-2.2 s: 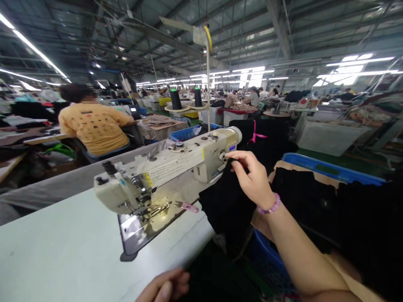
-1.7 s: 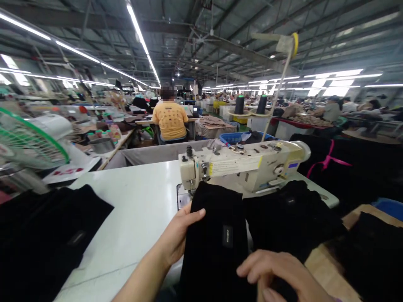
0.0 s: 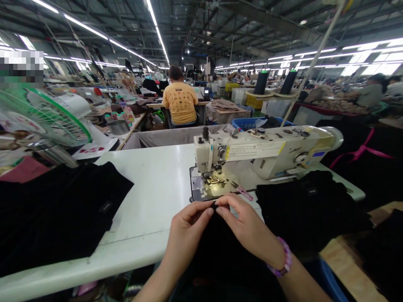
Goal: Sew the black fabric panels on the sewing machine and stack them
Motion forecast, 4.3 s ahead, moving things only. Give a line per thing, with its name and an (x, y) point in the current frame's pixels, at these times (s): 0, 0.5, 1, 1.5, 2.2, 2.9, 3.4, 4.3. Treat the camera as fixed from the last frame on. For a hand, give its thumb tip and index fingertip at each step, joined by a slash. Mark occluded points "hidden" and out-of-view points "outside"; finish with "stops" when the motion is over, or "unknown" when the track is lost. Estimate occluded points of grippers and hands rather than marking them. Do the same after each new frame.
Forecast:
black fabric panel with small label: (217, 250) (218, 249) (207, 238) (197, 238) (193, 238) (194, 240) (191, 234) (195, 237)
left hand: (212, 210)/(215, 206) (211, 210)/(218, 205) (201, 202)/(202, 205) (170, 199)/(168, 197) (168, 195)/(166, 195) (174, 189)/(173, 192) (164, 195)/(165, 194) (175, 201)/(180, 196)
right hand: (218, 208)/(215, 210) (217, 205)/(217, 210) (211, 224)/(216, 217) (220, 220)/(227, 218) (222, 202)/(216, 200) (219, 211)/(213, 215) (215, 235)/(219, 229) (210, 239)/(218, 233)

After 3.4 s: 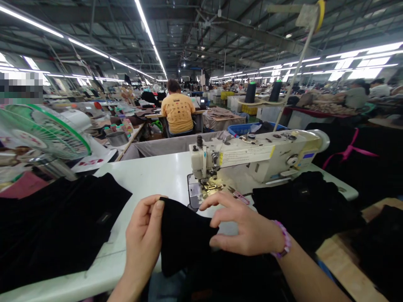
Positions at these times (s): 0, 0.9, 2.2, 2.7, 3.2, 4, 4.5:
black fabric panel with small label: (187, 237) (191, 240) (187, 234) (206, 230) (215, 246) (191, 243) (197, 234)
left hand: (161, 201)/(163, 200) (171, 206)/(176, 202) unknown
right hand: (209, 237)/(213, 231) (205, 241)/(213, 237) (218, 199)/(213, 197) (220, 200)/(218, 203) (214, 210)/(215, 209) (212, 223)/(217, 234) (207, 215)/(204, 208)

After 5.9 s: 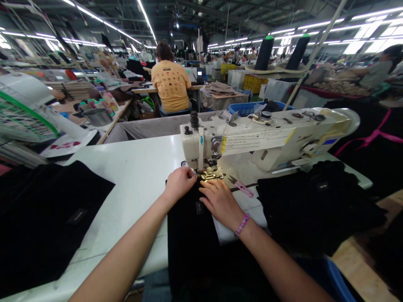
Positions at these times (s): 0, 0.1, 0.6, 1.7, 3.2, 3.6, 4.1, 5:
black fabric panel with small label: (191, 223) (192, 224) (191, 223) (188, 229) (171, 232) (172, 232) (183, 230) (192, 230)
left hand: (193, 176)/(191, 181) (193, 176)/(192, 181) (193, 176)/(192, 181) (182, 290)/(176, 288) (155, 285)/(165, 285) (155, 289)/(168, 281) (153, 285)/(173, 296) (174, 288)/outside
right hand: (201, 199)/(198, 191) (201, 198)/(198, 191) (201, 198)/(197, 191) (194, 279)/(177, 270) (175, 278)/(155, 277) (172, 283)/(152, 280) (217, 242)/(205, 223) (218, 243)/(222, 256)

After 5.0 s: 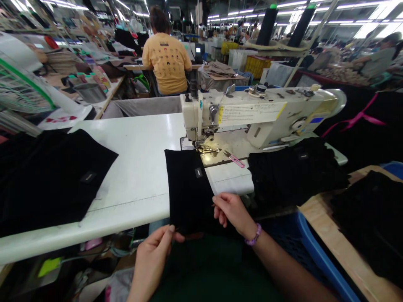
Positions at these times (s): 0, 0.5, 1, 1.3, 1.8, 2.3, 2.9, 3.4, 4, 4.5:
black fabric panel with small label: (189, 189) (187, 184) (187, 182) (183, 180) (182, 173) (179, 155) (177, 144) (172, 138) (167, 143) (168, 165)
left hand: (175, 224)/(179, 240) (203, 209)/(205, 205) (201, 205)/(204, 209) (203, 187)/(206, 174) (201, 176)/(201, 165) (197, 173)/(200, 166) (193, 163)/(196, 161) (191, 152)/(193, 152) (191, 165)/(188, 152) (151, 155)/(146, 156)
right hand: (210, 197)/(213, 208) (209, 197)/(212, 208) (215, 201)/(211, 199) (212, 204)/(208, 208) (212, 194)/(206, 197) (205, 177)/(202, 178) (202, 162)/(197, 161) (203, 166)/(199, 163) (206, 176)/(201, 173) (208, 193)/(203, 191)

